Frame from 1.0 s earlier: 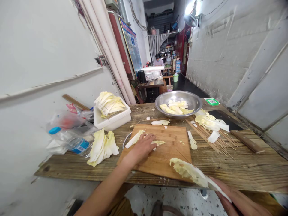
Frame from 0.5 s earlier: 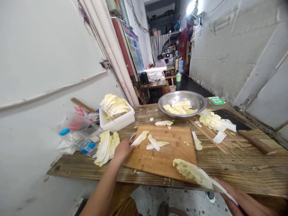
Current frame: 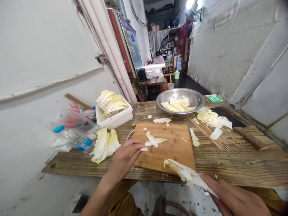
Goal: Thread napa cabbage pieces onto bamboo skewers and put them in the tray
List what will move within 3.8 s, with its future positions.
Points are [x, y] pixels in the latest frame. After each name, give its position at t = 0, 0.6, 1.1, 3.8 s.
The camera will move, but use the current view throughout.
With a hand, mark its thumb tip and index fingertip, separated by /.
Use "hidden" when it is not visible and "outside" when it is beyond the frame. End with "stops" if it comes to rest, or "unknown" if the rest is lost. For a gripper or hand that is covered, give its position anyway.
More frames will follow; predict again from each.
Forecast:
bamboo skewer threaded with cabbage: [188, 174] [188, 179] [189, 180] [198, 181]
narrow napa cabbage strip: [142, 149] [162, 162] [161, 160] [168, 162]
left hand: [139, 148]/[145, 146] [154, 162]/[163, 161] [152, 160]/[160, 160] [162, 166]/[170, 164]
right hand: [218, 195]/[202, 176] [221, 201]/[202, 181] [222, 203]/[203, 182] [235, 202]/[208, 183]

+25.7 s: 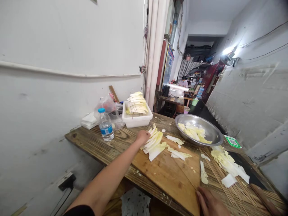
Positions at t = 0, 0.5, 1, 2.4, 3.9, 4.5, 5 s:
bunch of napa cabbage leaves: [154, 142] [155, 143] [158, 143] [162, 147] stops
bare bamboo skewer: hidden [186, 174] [188, 177] [179, 178] outside stops
white-stemmed napa cabbage piece: hidden hidden hidden [158, 158] [147, 215] outside outside
left hand: [150, 133]/[149, 132] [148, 135]/[147, 133] [159, 142]/[157, 137] [153, 157]/[154, 158] [147, 198]/[147, 202] [151, 201]/[151, 207] [157, 211]/[156, 214]

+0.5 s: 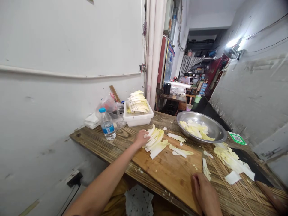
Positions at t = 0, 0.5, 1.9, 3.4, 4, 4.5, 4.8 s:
bunch of napa cabbage leaves: [156, 140] [160, 141] [162, 145] stops
bare bamboo skewer: [188, 171] [190, 174] [180, 175] [167, 214] [166, 214] [167, 215] outside
white-stemmed napa cabbage piece: hidden hidden [159, 155] [147, 211] outside outside outside
left hand: [149, 133]/[148, 131] [160, 140]/[158, 135] [154, 155]/[155, 155] [147, 194]/[148, 198] [151, 197]/[152, 203] [157, 207]/[157, 210] [156, 205]/[158, 211]
right hand: [194, 176]/[192, 180] [194, 178]/[193, 180] [183, 185]/[181, 179] outside/[174, 213] outside/[169, 207] outside outside

